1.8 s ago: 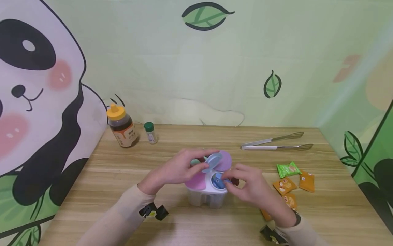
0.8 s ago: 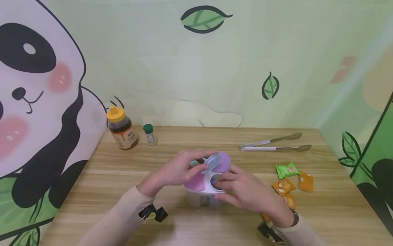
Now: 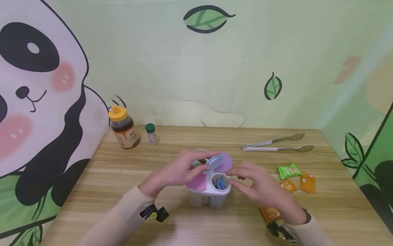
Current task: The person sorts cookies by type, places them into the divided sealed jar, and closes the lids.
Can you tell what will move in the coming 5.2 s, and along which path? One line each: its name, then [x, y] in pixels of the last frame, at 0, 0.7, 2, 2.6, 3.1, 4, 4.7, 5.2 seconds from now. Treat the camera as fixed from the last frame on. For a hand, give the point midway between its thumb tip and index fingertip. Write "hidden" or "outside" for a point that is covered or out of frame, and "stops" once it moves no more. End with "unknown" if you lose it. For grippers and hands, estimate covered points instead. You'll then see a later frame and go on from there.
light blue flip lid: [214, 163] [216, 163] [228, 175] [225, 180] stops
left hand: [212, 158] [212, 161] [222, 178] [221, 183] [216, 183] [214, 185] [203, 179] [198, 179]
right hand: [223, 175] [238, 163] [255, 162] [263, 165] [269, 171] [273, 173] [274, 178] [276, 182]

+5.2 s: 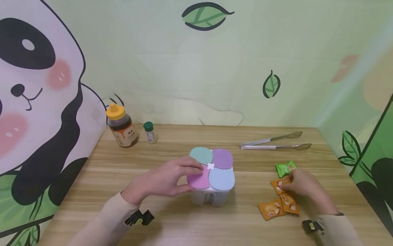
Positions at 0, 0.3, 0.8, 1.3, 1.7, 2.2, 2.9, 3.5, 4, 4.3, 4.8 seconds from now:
pink flip lid: [198, 178] [198, 178] [198, 177] [198, 175] [199, 171] [202, 165] [207, 163] stops
orange cookie packet: [281, 185] [281, 183] [279, 178] [274, 172] [270, 167] [261, 166] [240, 177] [219, 176] [207, 177] [201, 179] [198, 179]
left hand: [197, 178] [195, 178] [194, 177] [194, 173] [197, 170] [198, 160] [200, 156] stops
right hand: [274, 180] [274, 179] [273, 171] [269, 166] [266, 161] [260, 161] [242, 170] [223, 173] [213, 173] [207, 175] [199, 179]

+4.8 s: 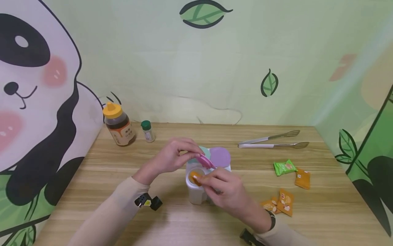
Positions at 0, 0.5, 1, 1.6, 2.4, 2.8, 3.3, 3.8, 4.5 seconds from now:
right hand: [197, 178] [192, 177] [194, 181] [193, 184] [227, 169] [239, 167] [244, 172] [249, 178] [255, 189]

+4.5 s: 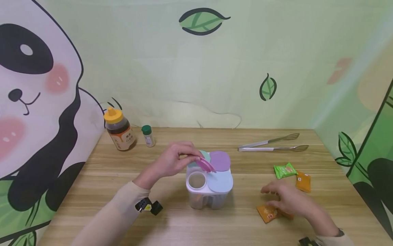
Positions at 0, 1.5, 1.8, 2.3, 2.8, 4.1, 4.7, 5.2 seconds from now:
orange cookie packet: [268, 213] [268, 213] [268, 212] [265, 205] [261, 201] [246, 198] [235, 199] [219, 194]
right hand: [255, 192] [258, 205] [258, 204] [258, 200] [253, 195] [242, 193] [232, 193] [219, 190]

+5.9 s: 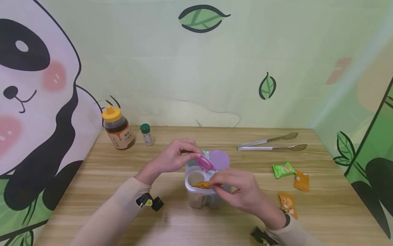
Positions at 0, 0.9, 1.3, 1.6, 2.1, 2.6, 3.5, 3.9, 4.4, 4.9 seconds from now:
orange cookie packet: [203, 185] [196, 180] [193, 181] stops
right hand: [209, 180] [198, 176] [196, 179] [196, 182] [197, 183] [200, 185] [212, 179] [223, 175] [238, 173] [250, 176]

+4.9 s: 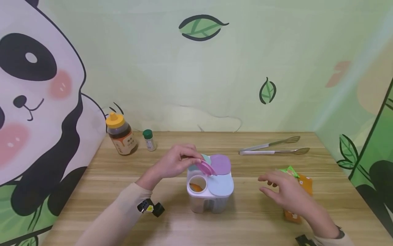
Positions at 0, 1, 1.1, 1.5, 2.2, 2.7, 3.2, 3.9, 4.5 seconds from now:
orange cookie packet: [292, 215] [292, 215] [292, 215] [292, 215] [288, 210] [287, 210] [285, 209] [279, 203] [273, 195]
right hand: [252, 180] [266, 188] [267, 188] [273, 193] [276, 196] [276, 197] [276, 197] [274, 191] [270, 186]

